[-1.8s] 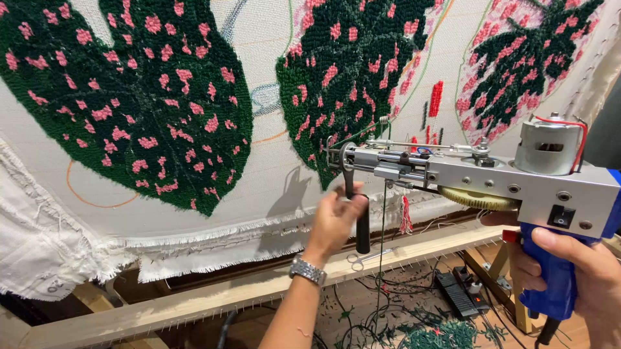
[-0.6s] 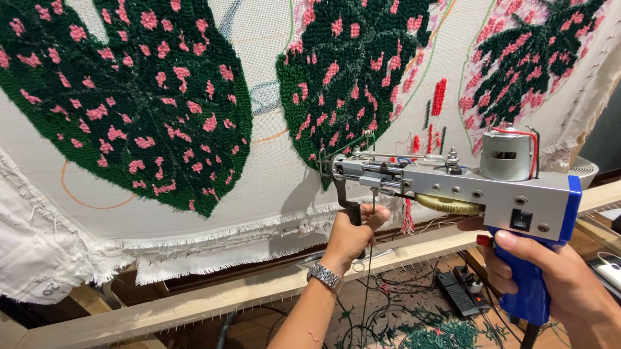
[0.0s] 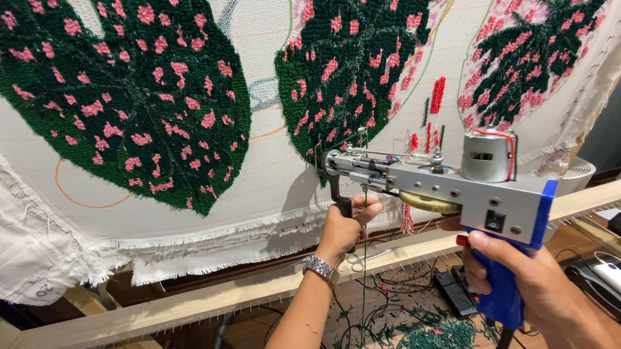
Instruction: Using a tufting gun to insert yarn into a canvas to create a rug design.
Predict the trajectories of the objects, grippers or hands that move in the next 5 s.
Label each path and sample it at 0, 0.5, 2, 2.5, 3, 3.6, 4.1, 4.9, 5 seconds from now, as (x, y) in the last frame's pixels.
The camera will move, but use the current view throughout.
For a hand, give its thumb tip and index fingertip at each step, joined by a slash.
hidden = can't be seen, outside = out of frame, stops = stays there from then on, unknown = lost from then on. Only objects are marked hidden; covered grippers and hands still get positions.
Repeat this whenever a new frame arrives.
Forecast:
silver and blue tufting gun: (458, 192) (433, 197) (513, 187) (517, 186) (513, 188) (514, 187) (507, 183) (494, 185) (499, 185)
left hand: (378, 207)/(375, 204) (367, 196)/(360, 192) (390, 198)/(394, 204) (395, 209)/(395, 203) (390, 220)/(388, 225) (401, 216)/(396, 210) (389, 212)/(395, 211) (380, 213)/(389, 212) (380, 212)/(391, 212)
right hand: (475, 235)/(466, 242) (439, 243)/(438, 249) (551, 247)/(508, 239) (560, 242)/(512, 231) (560, 241)/(508, 231) (547, 241)/(507, 233) (551, 235)/(502, 229) (534, 234)/(490, 226) (542, 235)/(500, 232)

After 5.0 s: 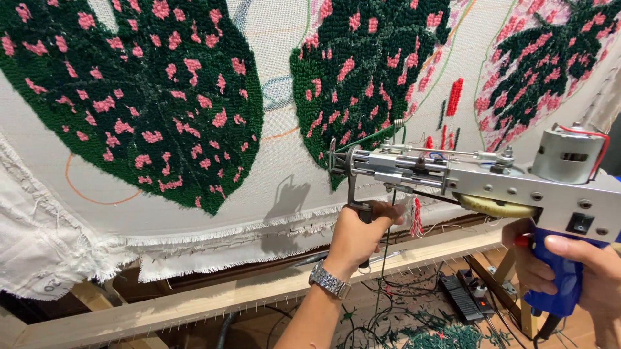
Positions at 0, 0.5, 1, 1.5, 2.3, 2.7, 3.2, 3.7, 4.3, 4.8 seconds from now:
silver and blue tufting gun: (512, 189) (514, 190) (516, 188) (514, 187) (493, 192) (468, 199) (462, 203) (479, 212) (463, 213) (443, 214)
left hand: (389, 214)/(400, 214) (395, 210)/(401, 212) (392, 209)/(400, 211) (393, 204)/(399, 214) (391, 207)/(387, 224) (385, 203)/(380, 215) (381, 202)/(369, 219) (394, 207)/(389, 225) (385, 203)/(383, 215) (375, 202)/(375, 210)
right hand: (554, 242)/(510, 237) (552, 242)/(513, 239) (557, 240)/(525, 243) (553, 236)/(505, 230) (518, 238)/(490, 232) (482, 251)/(474, 249) (472, 258)/(464, 251) (492, 273)/(487, 262) (469, 271)/(462, 251) (441, 272)/(444, 258)

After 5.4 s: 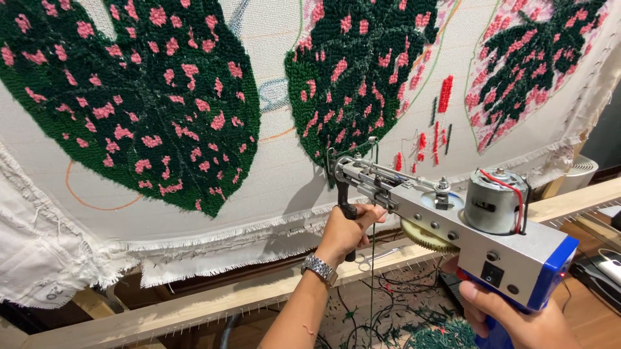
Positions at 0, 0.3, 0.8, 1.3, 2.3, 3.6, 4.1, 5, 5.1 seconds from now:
silver and blue tufting gun: (462, 228) (466, 231) (472, 228) (450, 218) (435, 214) (518, 195) (498, 200) (480, 202) (477, 202)
left hand: (382, 209)/(381, 216) (383, 212)/(378, 225) (387, 211)/(383, 223) (376, 202)/(373, 206) (368, 194)/(369, 198) (393, 206)/(400, 208) (387, 221)/(396, 219) (385, 236)/(386, 239) (387, 234)/(386, 239)
right hand: (464, 292)/(458, 268) (469, 296)/(465, 270) (479, 291)/(478, 254) (455, 279)/(451, 260) (440, 272)/(438, 253) (549, 264)/(511, 242) (525, 257)/(502, 243) (503, 255)/(491, 254) (499, 253)/(492, 254)

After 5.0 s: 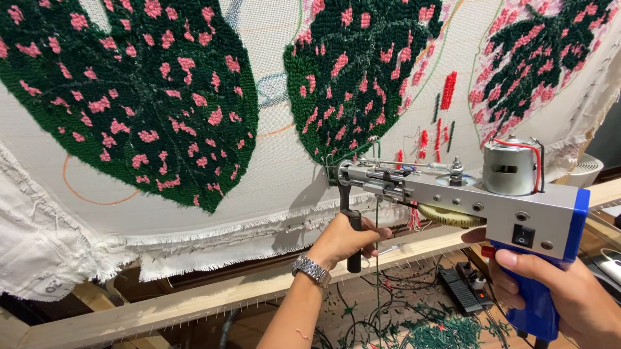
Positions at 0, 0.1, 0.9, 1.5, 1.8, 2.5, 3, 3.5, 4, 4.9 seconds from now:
silver and blue tufting gun: (480, 202) (478, 201) (441, 208) (445, 204) (451, 202) (503, 203) (504, 192) (513, 193) (518, 191) (521, 192)
left hand: (384, 235)/(385, 238) (386, 233)/(385, 238) (374, 208)/(363, 221) (374, 206)/(370, 203) (372, 202)/(374, 199) (392, 212)/(397, 217) (384, 216)/(395, 211) (391, 226)/(395, 226) (396, 216)/(400, 214) (398, 218)/(401, 218)
right hand: (503, 255)/(491, 254) (499, 253)/(492, 254) (448, 259)/(440, 244) (452, 257)/(445, 253) (460, 256)/(451, 250) (532, 264)/(506, 245) (547, 250)/(500, 239) (555, 248)/(506, 237) (551, 246)/(504, 234) (555, 249)/(518, 241)

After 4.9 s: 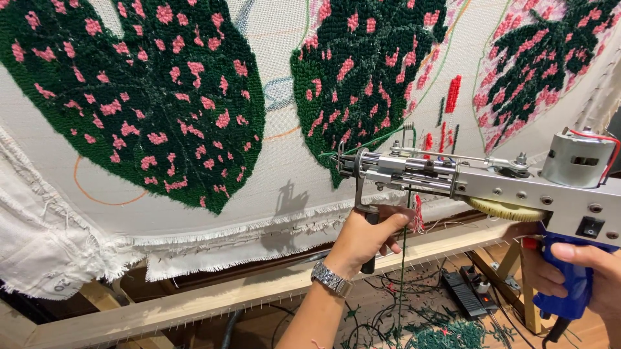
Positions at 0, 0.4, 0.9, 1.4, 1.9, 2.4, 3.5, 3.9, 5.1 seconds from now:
silver and blue tufting gun: (526, 192) (524, 193) (516, 193) (492, 196) (486, 196) (457, 204) (457, 200) (496, 198) (554, 164)
left hand: (404, 216)/(407, 217) (403, 217)/(406, 216) (396, 220)/(407, 218) (397, 222)/(398, 226) (397, 222)/(397, 226) (382, 207)/(381, 212) (377, 196)/(378, 199) (402, 208)/(391, 210) (334, 173)/(323, 163)
right hand: (559, 248)/(522, 241) (558, 248)/(517, 240) (549, 247)/(508, 233) (520, 245)/(497, 238) (511, 247)/(489, 242) (472, 255)/(464, 250) (468, 253)/(457, 243) (523, 255)/(504, 245) (604, 233)/(540, 212)

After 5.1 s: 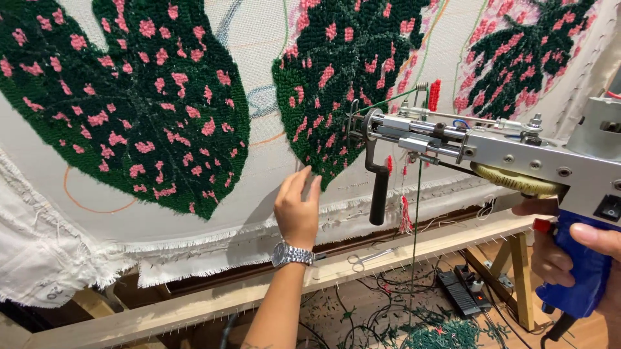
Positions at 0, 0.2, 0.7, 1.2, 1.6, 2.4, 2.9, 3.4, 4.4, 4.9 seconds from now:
silver and blue tufting gun: (529, 165) (531, 165) (507, 179) (388, 221) (375, 244) (367, 265) stops
small metal scissors: (367, 258) (367, 258) (367, 258) (367, 258) (366, 233) (365, 168) (352, 167) (353, 168) (343, 170) (351, 169)
left hand: (319, 178)/(308, 168) (313, 176)/(311, 172) (360, 201)/(351, 179) (300, 204)/(301, 216) (297, 226)/(295, 223) (302, 201)/(304, 176) (302, 211)/(307, 202) (308, 209)/(309, 205) (306, 203)/(302, 174) (311, 209)/(312, 194)
right hand: (575, 231)/(519, 212) (578, 231)/(521, 213) (550, 239)/(508, 226) (437, 250)/(427, 236) (425, 249)/(421, 239) (341, 170)/(335, 162) (326, 169)/(324, 158) (327, 168)/(325, 160) (321, 164)/(319, 157) (326, 168)/(324, 159)

